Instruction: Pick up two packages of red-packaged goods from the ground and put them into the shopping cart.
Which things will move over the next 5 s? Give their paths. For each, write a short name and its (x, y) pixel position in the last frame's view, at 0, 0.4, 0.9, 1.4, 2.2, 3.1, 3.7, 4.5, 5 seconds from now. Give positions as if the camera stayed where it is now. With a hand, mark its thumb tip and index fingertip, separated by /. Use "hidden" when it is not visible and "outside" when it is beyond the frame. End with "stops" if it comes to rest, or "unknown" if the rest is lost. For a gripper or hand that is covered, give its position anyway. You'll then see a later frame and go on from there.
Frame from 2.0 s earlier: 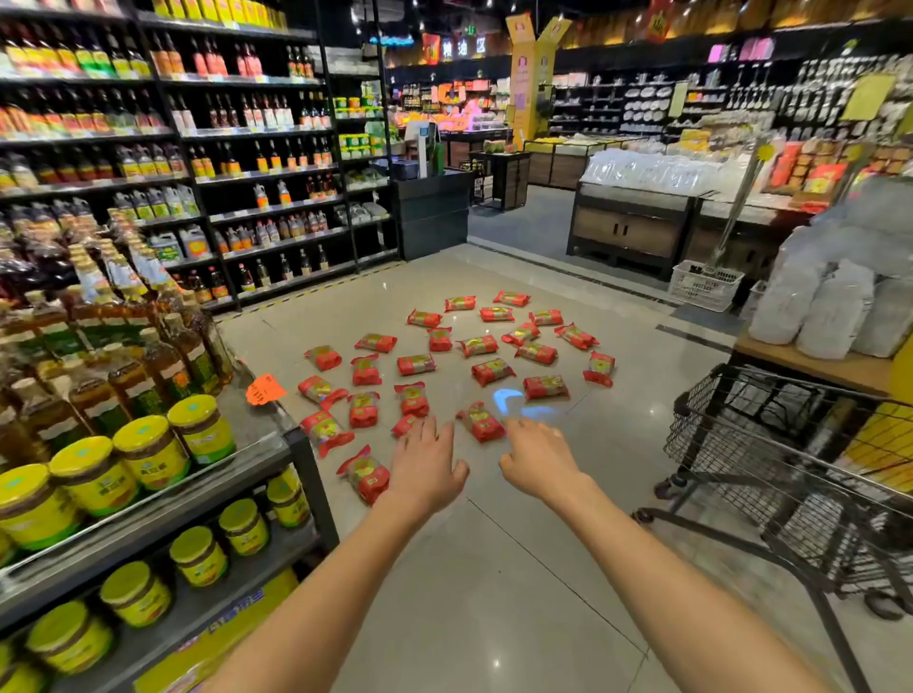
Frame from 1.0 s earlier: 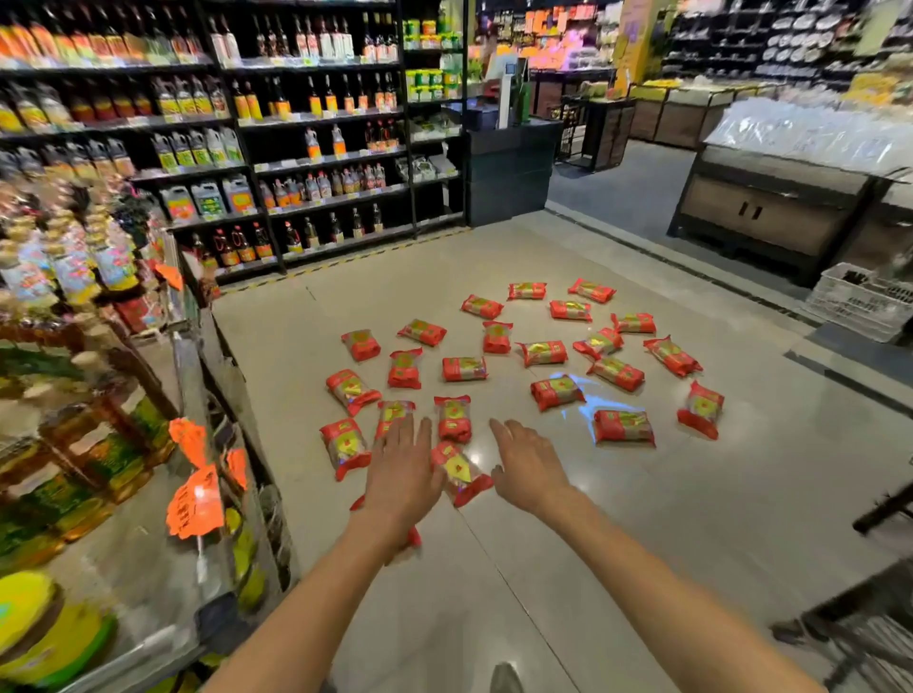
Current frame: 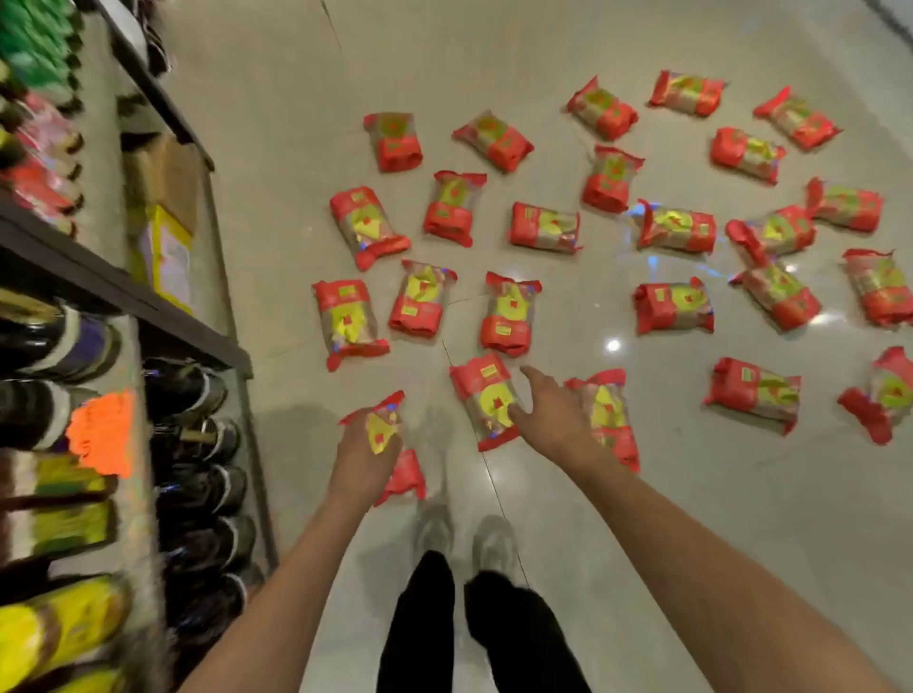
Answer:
red noodle package with gold emblem: (385, 446) (385, 446) (383, 443) (385, 440) (519, 216) hidden hidden hidden hidden
red noodle package with gold emblem: (488, 400) (488, 400) (487, 398) (480, 402) (793, 241) hidden hidden hidden hidden
left hand: (399, 437)/(376, 420) (403, 449)/(378, 438) (393, 457)/(383, 464) (391, 449)/(375, 452) (533, 235)/(490, 224) unknown
right hand: (514, 407)/(525, 361) (495, 411)/(513, 397) (494, 425)/(510, 418) (483, 412)/(494, 413) (798, 283)/(794, 290) unknown

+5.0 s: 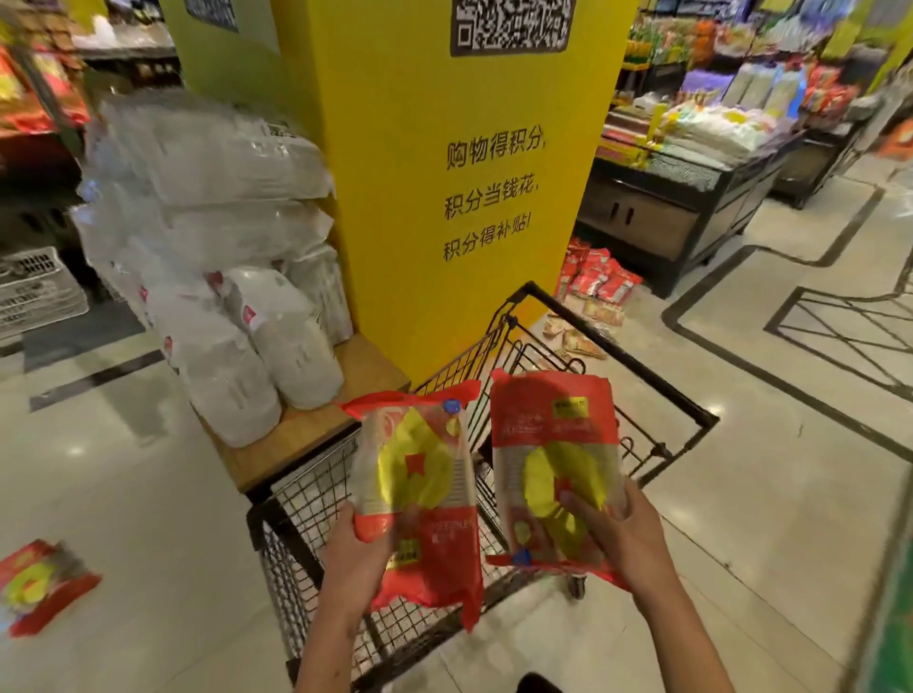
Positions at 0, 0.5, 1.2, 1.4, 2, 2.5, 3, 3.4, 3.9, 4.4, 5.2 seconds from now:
red noodle package with gold emblem: (417, 497) (437, 495) (434, 557) (431, 561) (428, 559) (441, 535) (441, 535) (441, 535) hidden hidden hidden
red noodle package with gold emblem: (556, 472) (505, 462) (488, 532) (487, 534) (484, 533) (490, 508) (490, 508) hidden hidden hidden hidden
left hand: (417, 510)/(391, 501) (445, 505)/(425, 513) (442, 561)/(426, 572) (439, 567)/(421, 580) (447, 557)/(407, 584) (433, 480)/(425, 479) (334, 412)/(309, 410) outside unknown
right hand: (561, 501)/(580, 483) (516, 475)/(524, 467) (506, 550)/(509, 540) (501, 548)/(503, 543) (493, 542)/(505, 539) (454, 463)/(444, 453) (335, 413)/(303, 398) outside unknown

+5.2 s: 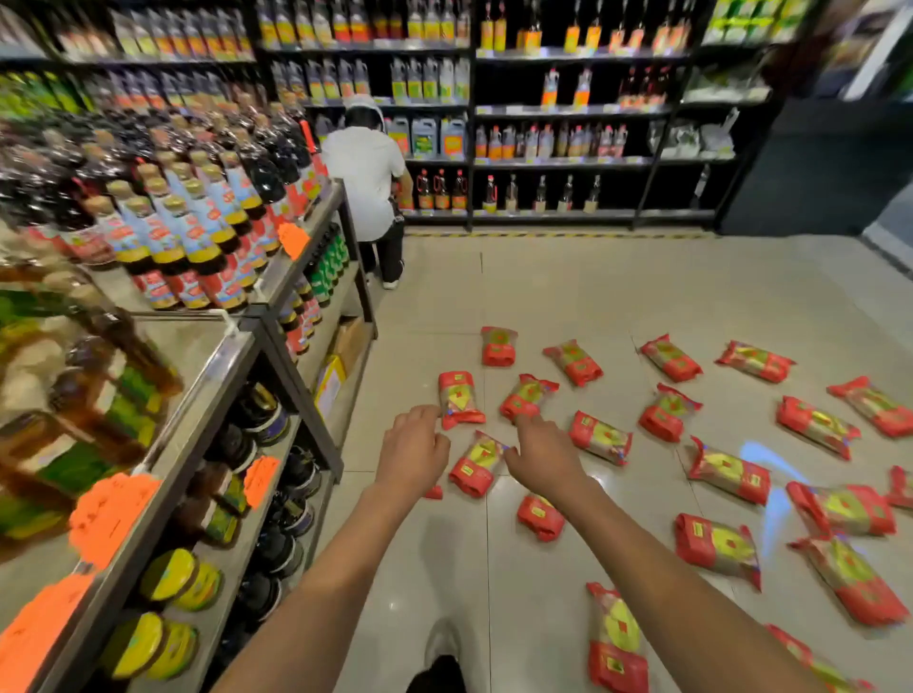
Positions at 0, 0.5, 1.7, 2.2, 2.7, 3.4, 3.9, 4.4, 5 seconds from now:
red noodle package with gold emblem: (432, 492) (432, 492) (420, 475) (421, 465) (429, 422) (478, 230) (599, 153) (766, 379) hidden
red noodle package with gold emblem: (478, 464) (478, 464) (474, 467) (476, 456) (477, 414) (550, 227) (674, 174) (801, 529) hidden
left hand: (439, 435)/(438, 416) (444, 366)/(445, 361) (422, 467)/(400, 472) (424, 466)/(414, 473) (426, 433)/(415, 431) (472, 247)/(460, 241) (572, 186)/(570, 175) (697, 381)/(723, 374) unknown
right hand: (511, 450)/(517, 429) (494, 375)/(498, 366) (476, 465)/(485, 475) (473, 461)/(486, 466) (478, 422)/(488, 423) (550, 240)/(563, 240) (672, 208)/(698, 206) (775, 554)/(825, 629) unknown

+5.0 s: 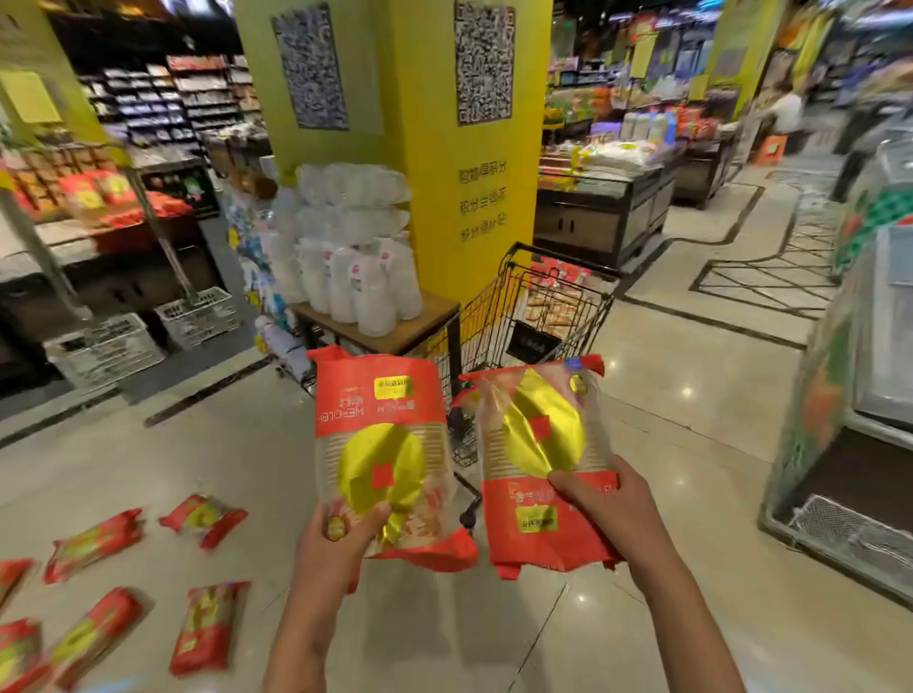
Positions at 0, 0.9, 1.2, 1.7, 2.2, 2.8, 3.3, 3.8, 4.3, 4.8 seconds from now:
red noodle package with gold emblem: (385, 460) (526, 294) (514, 303) (469, 339) (458, 409) (460, 425) (464, 404) (497, 354) (497, 354) hidden
red noodle package with gold emblem: (544, 466) (597, 293) (571, 287) (526, 308) (522, 371) (523, 381) (522, 363) (532, 316) hidden hidden
left hand: (396, 505)/(366, 503) (519, 323)/(505, 326) (515, 325)/(500, 336) (479, 347)/(468, 359) (471, 412)/(463, 417) (472, 429)/(471, 435) (483, 411)/(472, 419) (482, 308)/(465, 305) (487, 283)/(463, 285) (519, 397)/(495, 425)
right hand: (549, 479)/(569, 461) (604, 294)/(608, 303) (578, 289)/(578, 298) (533, 305)/(535, 313) (525, 364)/(530, 369) (524, 376)/(539, 385) (529, 357)/(531, 358) (498, 304)/(489, 299) (469, 277)/(450, 270) (478, 379)/(446, 383)

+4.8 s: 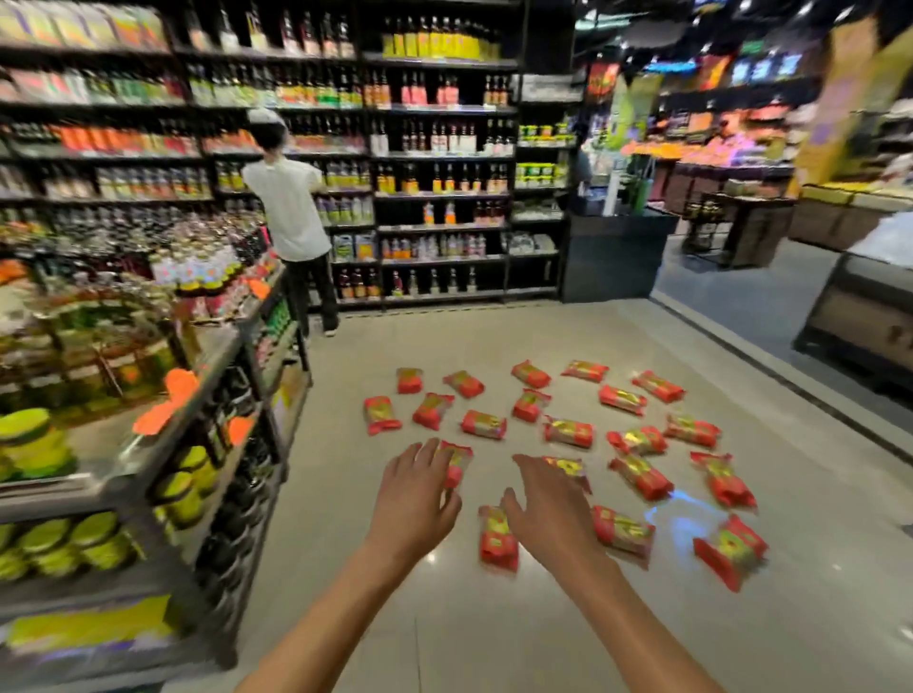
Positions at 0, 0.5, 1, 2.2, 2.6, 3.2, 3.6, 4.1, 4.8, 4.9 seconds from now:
red noodle package with gold emblem: (381, 414) (381, 414) (381, 414) (381, 414) (381, 414) (380, 409) (389, 393) (414, 306) (454, 222) (456, 222)
red noodle package with gold emblem: (432, 410) (432, 410) (432, 410) (432, 410) (432, 410) (432, 406) (428, 393) (448, 308) (469, 228) (467, 229)
left hand: (455, 501)/(448, 468) (387, 391)/(385, 370) (382, 311)/(379, 306) (391, 350)/(381, 351) (392, 400)/(378, 411) (386, 411)/(382, 419) (390, 393)/(384, 400) (415, 304)/(410, 310) (444, 222)/(447, 224) (445, 221)/(451, 225)
right hand: (508, 483)/(516, 447) (434, 381)/(442, 367) (428, 308)/(432, 303) (430, 344)/(436, 348) (427, 399)/(436, 408) (428, 407)/(437, 413) (427, 392)/(435, 397) (446, 304)/(456, 314) (462, 229)/(472, 232) (459, 231)/(468, 235)

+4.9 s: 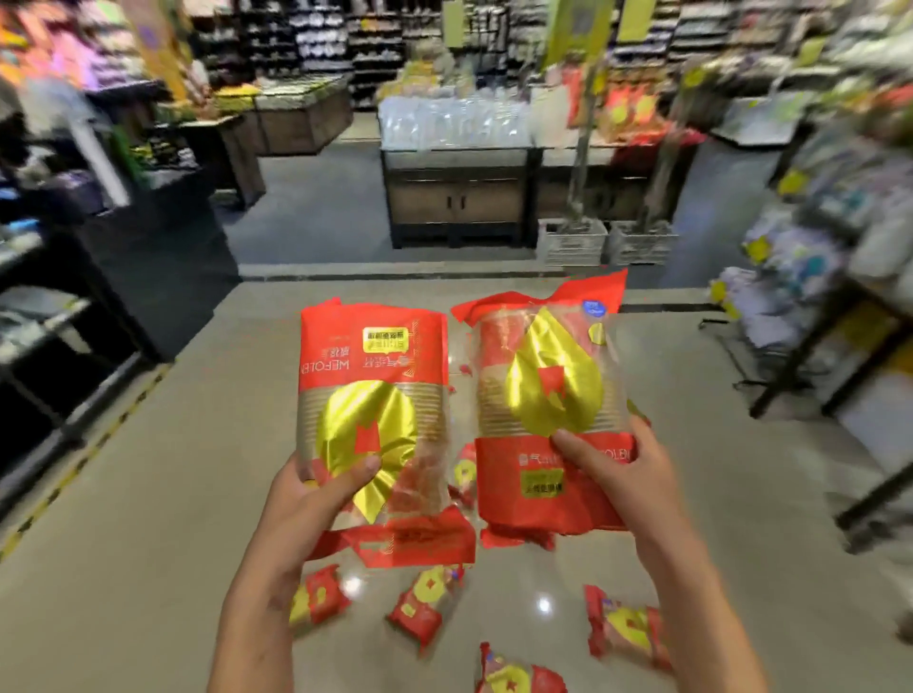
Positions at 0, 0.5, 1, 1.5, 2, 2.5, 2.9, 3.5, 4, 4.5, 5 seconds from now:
red noodle package with gold emblem: (377, 429) (872, 507) outside outside outside outside outside outside outside outside hidden
red noodle package with gold emblem: (551, 412) outside outside outside outside outside outside outside outside outside hidden
left hand: (380, 465)/(361, 452) (870, 557)/(830, 517) outside outside outside outside outside outside outside outside outside
right hand: (556, 442)/(581, 424) outside outside outside outside outside outside outside outside outside outside

